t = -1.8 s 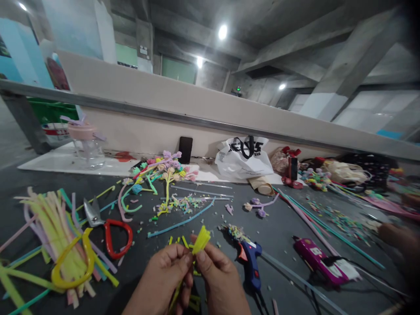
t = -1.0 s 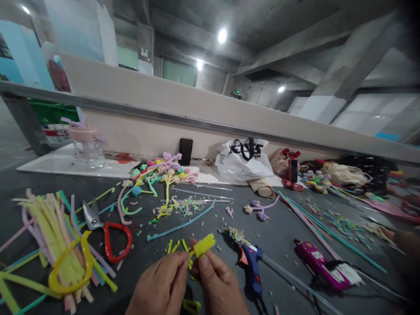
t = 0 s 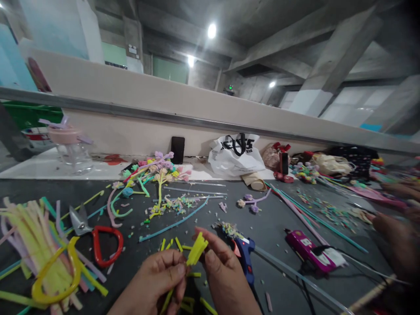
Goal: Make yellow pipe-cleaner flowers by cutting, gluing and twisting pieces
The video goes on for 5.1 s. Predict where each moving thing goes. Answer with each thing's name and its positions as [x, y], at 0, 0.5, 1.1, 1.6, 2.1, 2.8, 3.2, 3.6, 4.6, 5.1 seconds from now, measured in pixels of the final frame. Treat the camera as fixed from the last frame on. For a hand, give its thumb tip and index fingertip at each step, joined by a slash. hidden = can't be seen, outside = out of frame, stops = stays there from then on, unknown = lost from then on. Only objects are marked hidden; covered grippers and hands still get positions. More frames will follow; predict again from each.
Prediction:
yellow pipe-cleaner flower with long stem: [195, 254] [196, 255] [197, 253] [189, 243] [197, 212] [159, 217] [160, 221] [160, 220] [162, 221] [161, 224]
left hand: [192, 262]/[182, 277] [191, 259]/[183, 276] [175, 273]/[186, 264] [189, 248]/[184, 263] [196, 223]/[191, 231] [153, 210]/[162, 214] [158, 215]/[164, 214] [162, 217]/[166, 218] [159, 216]/[166, 213] [160, 217]/[167, 217]
right hand: [206, 253]/[199, 233] [204, 253]/[201, 238] [193, 267]/[189, 251] [195, 265]/[194, 248] [193, 223]/[190, 233] [161, 230]/[159, 240] [162, 231]/[160, 243] [163, 231]/[162, 244] [164, 231]/[163, 245] [163, 232]/[164, 248]

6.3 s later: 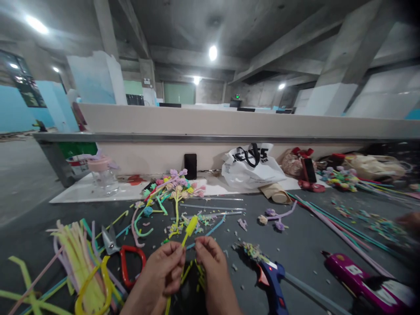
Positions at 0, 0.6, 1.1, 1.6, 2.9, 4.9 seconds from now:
yellow pipe-cleaner flower with long stem: [190, 229] [196, 239] [199, 243] [207, 237] [186, 255] [191, 255]
left hand: [186, 246]/[183, 257] [188, 261]/[192, 262] [194, 267]/[195, 269] [206, 247]/[203, 255] [182, 266]/[177, 279] [184, 266]/[182, 272]
right hand: [196, 242]/[195, 243] [207, 245]/[194, 240] [205, 245]/[194, 247] [212, 240]/[198, 239] [240, 285]/[234, 287] unknown

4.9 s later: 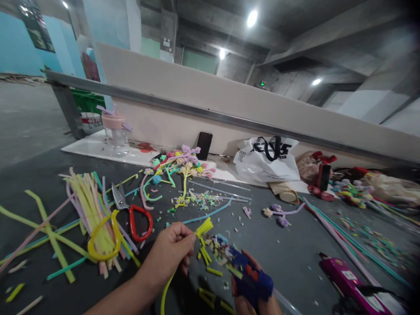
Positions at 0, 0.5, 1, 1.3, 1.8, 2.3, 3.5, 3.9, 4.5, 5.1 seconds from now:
yellow pipe-cleaner flower with long stem: [202, 229] [201, 229] [198, 228] [198, 228] [199, 231] [199, 229] [203, 236] [203, 238] stops
blue hot glue gun: hidden hidden [269, 267] [275, 273] [268, 276] [274, 272] stops
short yellow pipe-cleaner piece: [208, 242] [208, 242] [208, 242] [208, 242] [208, 242] hidden [217, 240] [208, 238] stops
left hand: [195, 237]/[192, 242] [194, 235]/[192, 239] [194, 233]/[188, 240] [194, 231]/[186, 241] [195, 234]/[190, 243] [194, 234]/[190, 240] [197, 240]/[193, 245] [197, 241]/[194, 246] [198, 242]/[195, 246] [199, 246]/[196, 248]

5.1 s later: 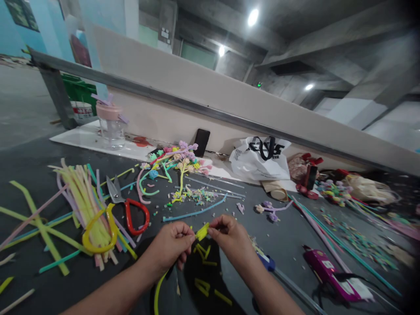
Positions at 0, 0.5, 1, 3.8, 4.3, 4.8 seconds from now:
blue hot glue gun: [266, 261] [266, 261] hidden hidden hidden [266, 279]
left hand: [196, 238]/[193, 241] [198, 234]/[193, 239] [195, 234]/[189, 243] [201, 235]/[194, 250] stops
right hand: [210, 229]/[211, 227] [216, 226]/[214, 221] [240, 246]/[238, 238] unknown

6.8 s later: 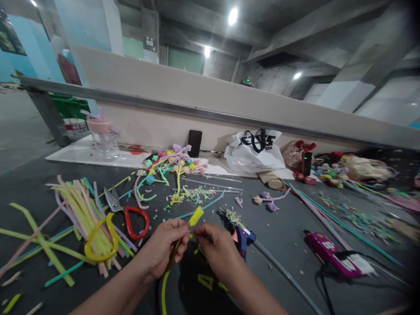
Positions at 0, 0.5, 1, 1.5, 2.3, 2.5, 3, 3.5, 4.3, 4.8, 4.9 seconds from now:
yellow pipe-cleaner flower with long stem: [195, 219] [196, 221] [198, 225] [198, 228] [198, 228] [199, 229] [200, 231] [199, 233] [183, 208] stops
short yellow pipe-cleaner piece: [193, 234] [201, 232] [201, 227] [200, 226] [201, 227] hidden hidden hidden hidden hidden hidden
left hand: [192, 224]/[185, 236] [192, 226]/[187, 235] [194, 228]/[190, 235] [195, 231]/[191, 236] [195, 232]/[190, 237] [195, 233]/[191, 238] [196, 235]/[192, 240] [195, 236]/[194, 239] [183, 219]/[178, 223] stops
right hand: [201, 239]/[195, 239] [210, 232]/[209, 236] [210, 224]/[208, 229] [208, 224]/[207, 227] [211, 220]/[207, 224] [212, 223]/[209, 213] [212, 230]/[202, 221] [211, 228]/[205, 228] [215, 242]/[207, 240] [187, 232]/[182, 229] [184, 231]/[179, 228]

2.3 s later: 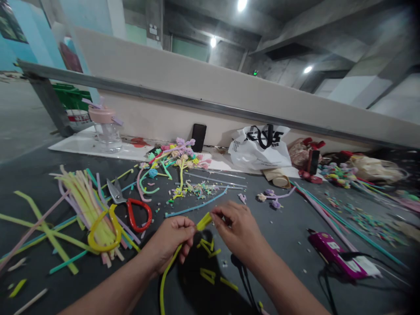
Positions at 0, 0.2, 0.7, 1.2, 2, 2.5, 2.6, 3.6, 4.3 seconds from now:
yellow pipe-cleaner flower with long stem: [202, 223] [203, 224] [204, 227] [202, 229] [187, 203] [187, 203] [187, 203] [196, 216] [200, 218]
left hand: [198, 227]/[194, 232] [199, 228]/[195, 233] [199, 231]/[196, 235] [198, 232]/[197, 234] [187, 214]/[181, 218] [188, 215]/[182, 220] [187, 215]/[181, 220] [195, 227]/[189, 231] [199, 228]/[196, 235]
right hand: [215, 216]/[211, 220] [216, 219]/[213, 209] [216, 226]/[206, 217] [215, 225]/[209, 224] [219, 238]/[210, 236] [191, 226]/[185, 223] [187, 226]/[182, 222] [233, 261]/[224, 261] [248, 246]/[251, 249]

